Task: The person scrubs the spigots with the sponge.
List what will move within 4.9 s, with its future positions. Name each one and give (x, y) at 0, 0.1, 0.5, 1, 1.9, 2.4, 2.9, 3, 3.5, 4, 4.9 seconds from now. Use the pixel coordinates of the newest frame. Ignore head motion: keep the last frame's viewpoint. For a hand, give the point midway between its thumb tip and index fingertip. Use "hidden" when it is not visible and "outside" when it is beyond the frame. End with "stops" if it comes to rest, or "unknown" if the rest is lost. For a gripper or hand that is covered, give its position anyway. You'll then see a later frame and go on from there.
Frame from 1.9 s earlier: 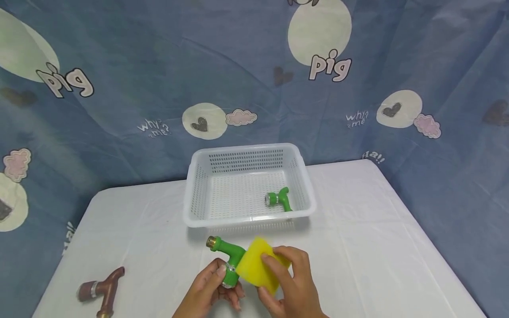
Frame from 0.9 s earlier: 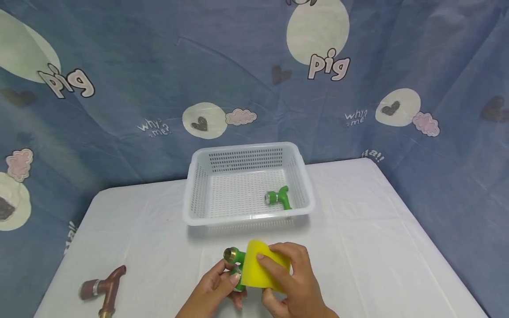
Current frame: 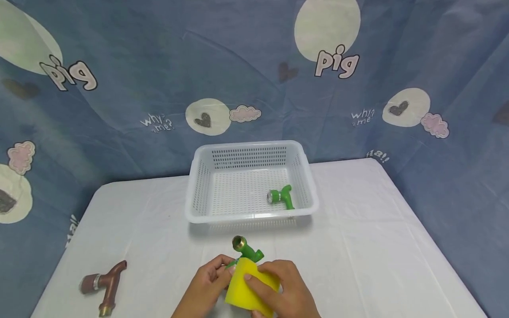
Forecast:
green spigot: (248, 254) (248, 253) (242, 258) (239, 252) (239, 252) (240, 259) (242, 258) (243, 259) (247, 270) (239, 215) (252, 197)
yellow sponge: (250, 285) (251, 283) (270, 275) (258, 273) (284, 261) (267, 270) (278, 257) (276, 258) (278, 266) (303, 261) (311, 263)
left hand: (230, 265) (232, 266) (228, 266) (232, 269) (230, 261) (231, 269) (233, 270) (236, 270) (236, 273) (225, 219) (236, 196)
right hand: (243, 288) (243, 286) (261, 277) (253, 276) (275, 265) (260, 274) (271, 261) (268, 262) (271, 270) (296, 263) (306, 262)

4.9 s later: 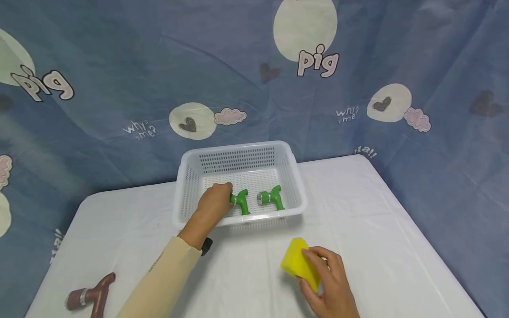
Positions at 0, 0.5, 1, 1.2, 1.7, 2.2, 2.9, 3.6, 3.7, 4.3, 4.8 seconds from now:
yellow sponge: (301, 263) (298, 263) (301, 259) (300, 258) (298, 260) (298, 263) (239, 283) (250, 269) (254, 268) (229, 284) (257, 266)
brown spigot: (95, 295) (95, 295) (95, 295) (95, 294) (95, 292) (112, 285) (210, 275) (216, 279) (216, 278) (225, 256) (223, 278)
left hand: (225, 199) (228, 201) (182, 186) (126, 210) (91, 303) (110, 286) (206, 262) (218, 266) (218, 265) (221, 268) (223, 267)
right hand: (295, 263) (291, 263) (293, 258) (293, 257) (290, 259) (289, 263) (234, 287) (241, 274) (245, 273) (224, 291) (247, 269)

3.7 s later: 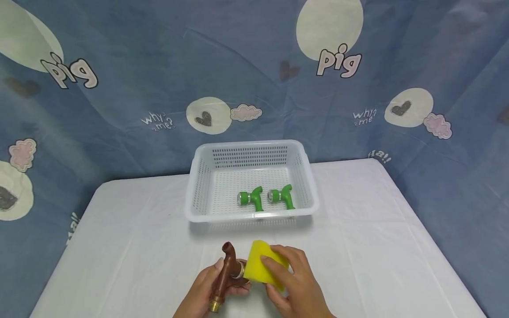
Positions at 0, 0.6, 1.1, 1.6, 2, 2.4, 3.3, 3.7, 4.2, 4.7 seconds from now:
yellow sponge: (265, 264) (240, 278) (268, 263) (246, 280) (273, 259) (246, 282) (265, 263) (256, 268) (263, 266) (259, 272)
brown spigot: (228, 271) (236, 250) (235, 272) (235, 251) (231, 270) (236, 250) (235, 273) stops
right hand: (255, 268) (235, 284) (258, 265) (239, 284) (262, 262) (241, 285) (257, 267) (250, 271) (256, 269) (251, 274)

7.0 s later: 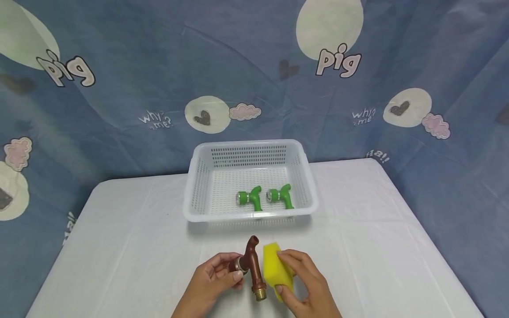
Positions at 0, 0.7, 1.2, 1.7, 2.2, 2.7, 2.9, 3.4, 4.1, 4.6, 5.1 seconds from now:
yellow sponge: (277, 269) (267, 268) (276, 285) (271, 275) (281, 264) (284, 249) (292, 247) (271, 266) (263, 274) (280, 263) (257, 280)
brown spigot: (250, 262) (243, 266) (250, 261) (249, 260) (254, 263) (257, 267) (259, 265) (248, 265) (241, 273) (256, 268) (238, 264)
left hand: (234, 263) (237, 266) (232, 263) (233, 263) (237, 263) (243, 265) (243, 264) (242, 265) (243, 274) (235, 270) (230, 265)
right hand: (269, 269) (256, 270) (264, 284) (259, 276) (271, 267) (273, 251) (278, 248) (260, 271) (254, 278) (269, 269) (249, 283)

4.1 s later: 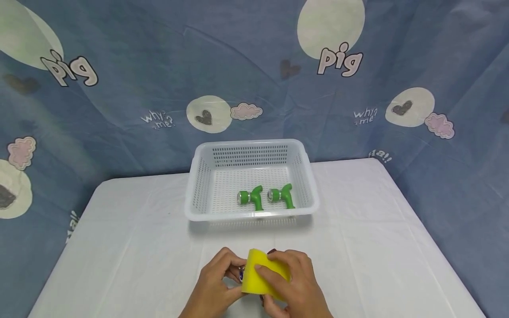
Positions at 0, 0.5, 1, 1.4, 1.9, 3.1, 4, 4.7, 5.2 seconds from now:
yellow sponge: (263, 273) (281, 263) (258, 279) (259, 275) (272, 269) (265, 286) (289, 258) (285, 282) (277, 278)
brown spigot: (242, 272) (256, 268) (239, 264) (238, 267) (249, 275) (249, 259) (261, 283) (261, 294) (259, 302)
left hand: (244, 273) (235, 269) (230, 264) (233, 265) (234, 268) (232, 259) (239, 273) (243, 273) (245, 275)
right hand: (254, 277) (270, 268) (250, 282) (250, 275) (261, 270) (251, 287) (284, 248) (274, 270) (263, 280)

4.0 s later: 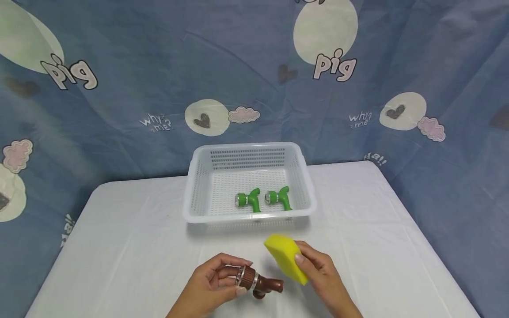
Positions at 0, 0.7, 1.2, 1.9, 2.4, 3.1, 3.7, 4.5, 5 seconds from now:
yellow sponge: (286, 258) (282, 281) (274, 278) (264, 313) (281, 286) (271, 297) (288, 276) (260, 289) (255, 281)
brown spigot: (258, 284) (259, 295) (257, 303) (255, 296) (251, 272) (244, 260) (249, 255) (237, 261) (238, 256)
left hand: (237, 273) (241, 274) (243, 276) (233, 275) (226, 261) (220, 253) (232, 258) (227, 261) (230, 264)
right hand: (282, 248) (272, 270) (261, 280) (258, 297) (272, 273) (264, 283) (282, 262) (246, 292) (243, 284)

